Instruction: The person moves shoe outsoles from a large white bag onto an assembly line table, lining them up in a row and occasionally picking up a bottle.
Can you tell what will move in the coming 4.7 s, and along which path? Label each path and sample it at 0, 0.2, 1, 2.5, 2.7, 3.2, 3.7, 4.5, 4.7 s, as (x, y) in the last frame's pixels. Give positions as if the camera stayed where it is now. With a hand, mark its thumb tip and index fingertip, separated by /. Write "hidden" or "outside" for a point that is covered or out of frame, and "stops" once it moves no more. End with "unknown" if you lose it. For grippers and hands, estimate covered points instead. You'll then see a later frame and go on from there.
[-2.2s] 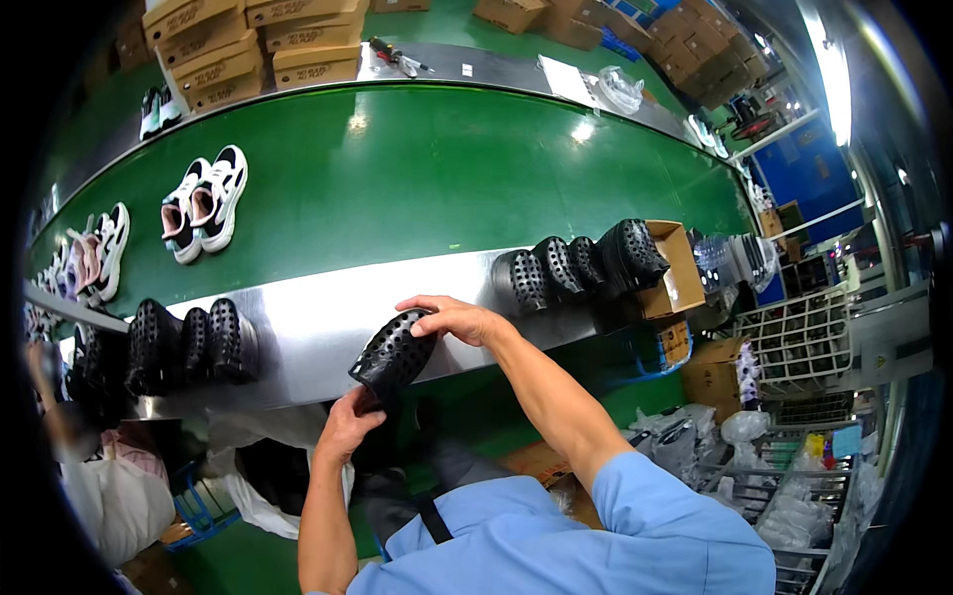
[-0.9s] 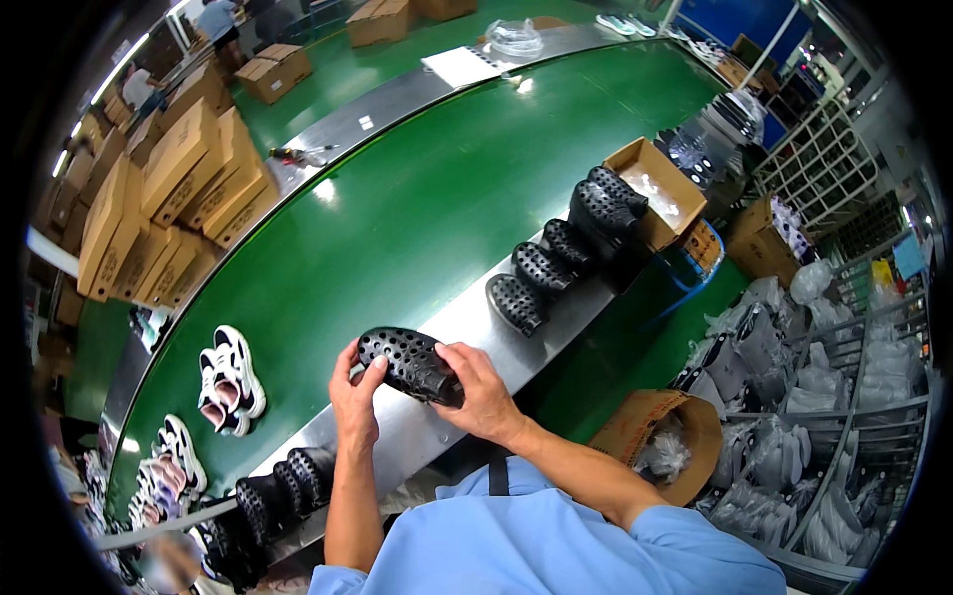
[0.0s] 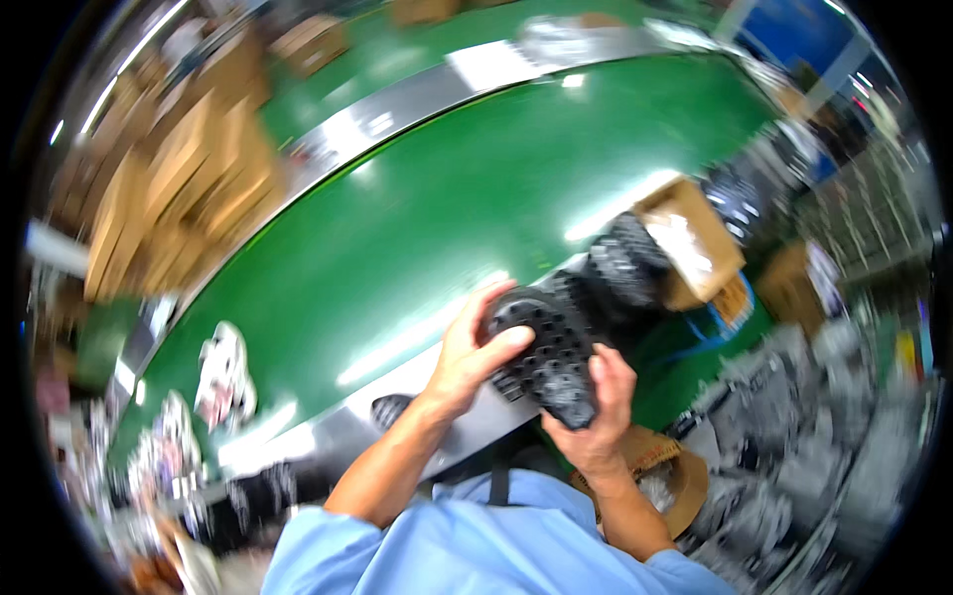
stack of black perforated shoe parts: (541, 354) (405, 406) (399, 427) (403, 558) stops
stack of black perforated shoe parts: hidden hidden hidden (377, 502) (377, 502) (377, 502) (377, 500) (385, 577) (397, 561)
left hand: (524, 333)/(511, 287) (399, 375)/(388, 343) (404, 409)/(404, 400) (407, 548)/(413, 557) (418, 544)/(416, 558) (386, 519)/(384, 526) (373, 505)/(379, 508) (385, 576)/(386, 564) (398, 563)/(402, 553)
right hand: (550, 407)/(597, 359) (464, 440)/(474, 381) (444, 422)/(455, 376) (405, 542)/(410, 534) (419, 542)/(415, 539) (371, 498)/(365, 491) (384, 498)/(370, 490) (372, 584)/(361, 554) (381, 563)/(375, 541)

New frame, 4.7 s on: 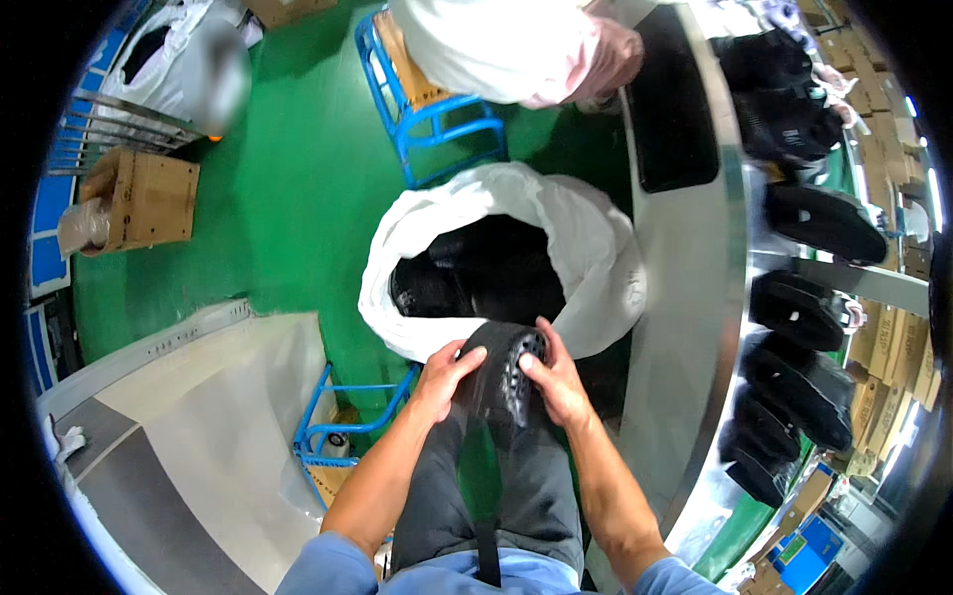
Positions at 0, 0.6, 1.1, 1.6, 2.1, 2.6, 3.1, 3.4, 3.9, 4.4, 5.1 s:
stack of black perforated shoe parts: (502, 375) (512, 263) (510, 273) stops
stack of black perforated shoe parts: (449, 244) (449, 244) (449, 244) (449, 244) (449, 244) (445, 242) (436, 242) (423, 257) (448, 397) (489, 395) (490, 369)
large white woven bag: (503, 265) (503, 265) (503, 265) (485, 274) (472, 267) stops
left hand: (481, 351)/(483, 343) (499, 259)/(487, 245) (431, 260)/(428, 258) (414, 285)/(397, 274) (405, 230)/(394, 214) (442, 233)/(420, 231) (435, 228)/(425, 230) (416, 243)/(415, 245) (452, 358)/(466, 363) (437, 350)/(473, 345) (495, 404)/(460, 313)
right hand: (521, 358)/(537, 321) (528, 259)/(542, 245) (511, 274)/(517, 257) (475, 383)/(481, 370) (457, 212)/(460, 184) (463, 252)/(451, 216) (451, 256)/(445, 223) (434, 289)/(438, 243) (473, 450)/(457, 343) (509, 409)/(501, 359) (502, 412)/(508, 332)

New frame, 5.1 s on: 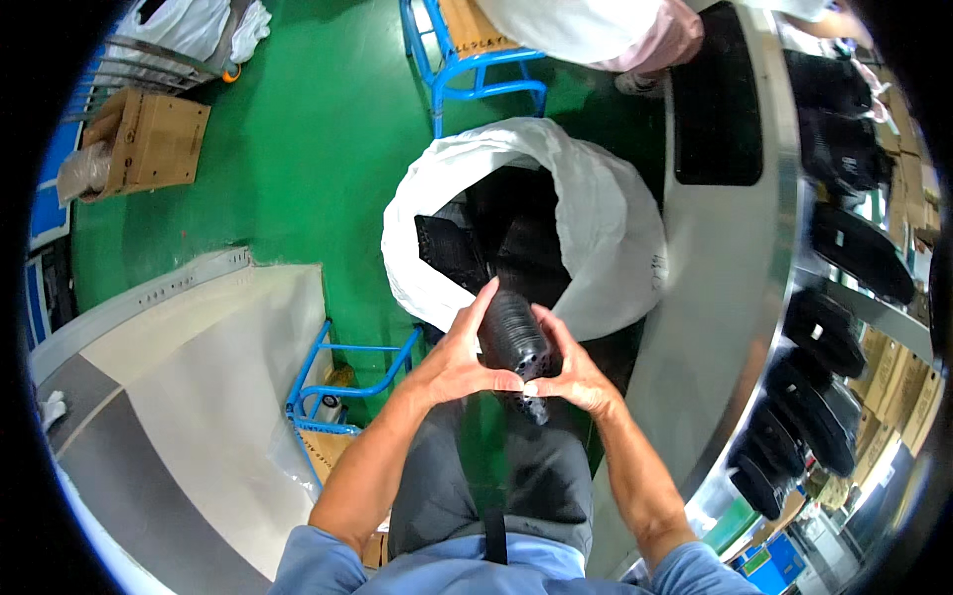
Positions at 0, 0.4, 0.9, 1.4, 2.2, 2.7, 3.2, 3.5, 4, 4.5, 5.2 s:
stack of black perforated shoe parts: (515, 345) (460, 212) (450, 201) (448, 196) (459, 207) stops
stack of black perforated shoe parts: hidden hidden hidden hidden hidden (573, 178) (580, 167) (569, 151) (561, 155) (545, 162) (553, 171)
large white woven bag: (524, 231) (524, 231) (508, 248) (525, 245) (513, 239) (528, 225) (524, 229) stops
left hand: (520, 384)/(489, 280) (463, 239)/(449, 178) (453, 223)/(446, 186) (458, 210)/(442, 181) (549, 171)/(539, 146) (566, 159)/(566, 130) (573, 181)/(575, 144) (564, 153)/(561, 119) (554, 144)/(546, 121) (532, 167)/(529, 144) (533, 235)/(520, 216)
right hand: (526, 394)/(536, 306) (478, 244)/(456, 172) (562, 183)/(565, 177) (622, 187)/(630, 157) (606, 214)/(605, 207) (610, 209)/(607, 196) (595, 172)/(590, 146) (580, 163)/(583, 137) (561, 155)/(574, 131) (562, 173)/(558, 146) (598, 295)/(613, 285)

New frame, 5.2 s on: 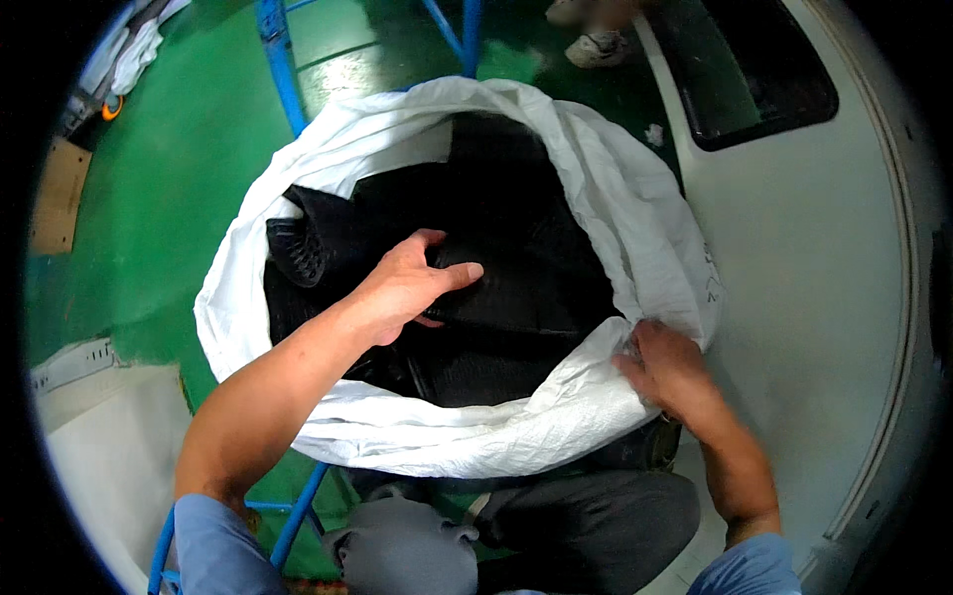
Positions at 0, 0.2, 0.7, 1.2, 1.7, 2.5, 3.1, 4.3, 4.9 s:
stack of black perforated shoe parts: (499, 289) (504, 288) (471, 266) (453, 211) stops
stack of black perforated shoe parts: (484, 369) (484, 369) (484, 369) (484, 369) (484, 369) (476, 369) (463, 365) (479, 358) (477, 334)
large white woven bag: (457, 280) (467, 286) (467, 286) (465, 304) (460, 331) (469, 337) (469, 337) (469, 337) (454, 333)
left hand: (477, 275)/(447, 247) (482, 276)/(453, 235) (451, 264)/(451, 208) (442, 470)/(417, 462) (446, 531)/(417, 523) (454, 409)/(429, 398) (402, 271)/(422, 299) (422, 388)/(397, 382) (324, 449)/(339, 417)
right hand: (614, 363)/(635, 339) (565, 353)/(588, 295) (522, 355)/(532, 301) (585, 463)/(591, 435) (552, 513)/(554, 506) (516, 399)/(496, 338) (455, 315)/(494, 327) (513, 350)/(513, 294) (430, 463)/(398, 438)

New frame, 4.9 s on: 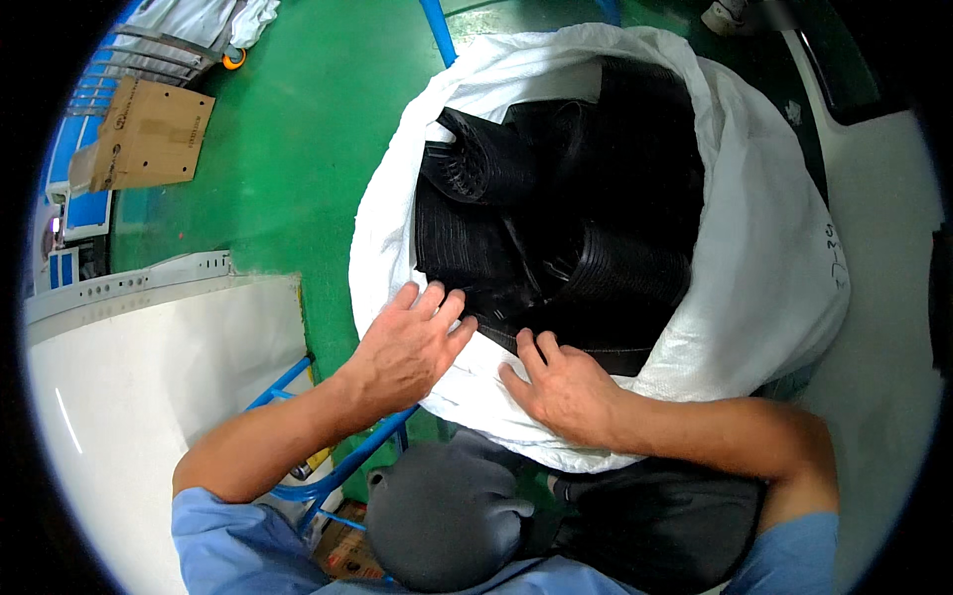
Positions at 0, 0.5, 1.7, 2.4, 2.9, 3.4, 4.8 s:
stack of black perforated shoe parts: (465, 241) (465, 241) (408, 210) (415, 217) stops
stack of black perforated shoe parts: hidden hidden (424, 280) (430, 297) (427, 297) (430, 302) (427, 328)
large white woven bag: (596, 245) (585, 240) (563, 230) (570, 230) (564, 226) (568, 228) (598, 216)
left hand: (438, 351)/(461, 323) (395, 369)/(385, 365) (389, 267)/(398, 262) (380, 313)/(394, 272) (385, 319)/(394, 259) (386, 305)/(407, 275) (376, 284)/(395, 285)
right hand: (540, 389)/(515, 355) (456, 353)/(435, 332) (474, 300)/(448, 266) (469, 334)/(462, 271) (454, 350)/(462, 268) (462, 351)/(462, 269) (482, 376)/(471, 282)

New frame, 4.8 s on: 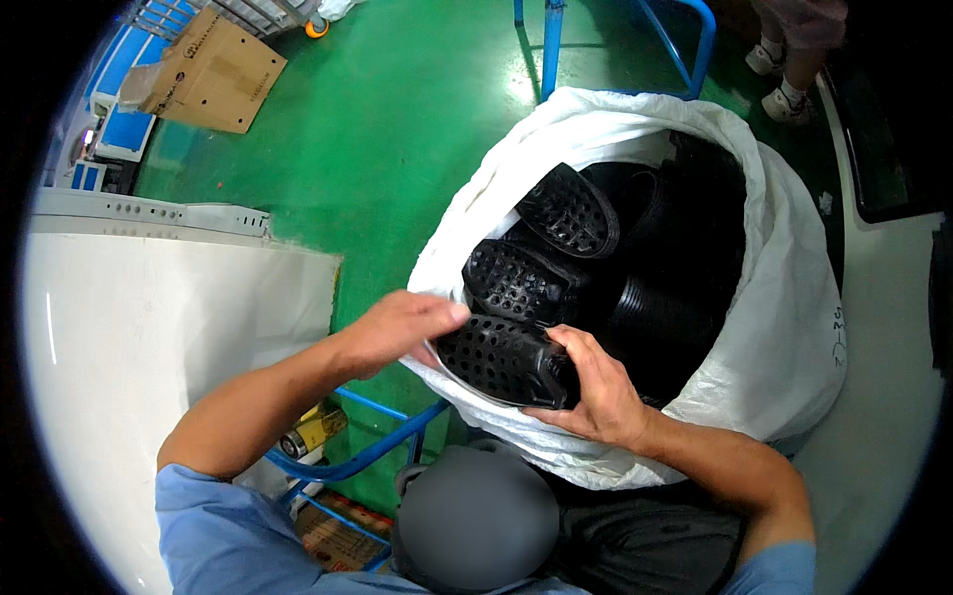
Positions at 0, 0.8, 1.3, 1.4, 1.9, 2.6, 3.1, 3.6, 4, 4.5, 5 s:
stack of black perforated shoe parts: (503, 360) (491, 373) (492, 387) (483, 395) hidden hidden hidden hidden hidden hidden hidden
left hand: (454, 305)/(464, 308) (454, 291)/(482, 329) (454, 284)/(495, 334) (445, 277)/(494, 332) (93, 192)/(322, 330) unknown
right hand: (533, 410)/(553, 327) (542, 420)/(511, 393) (518, 466)/(466, 445) (512, 483)/(450, 462) unknown

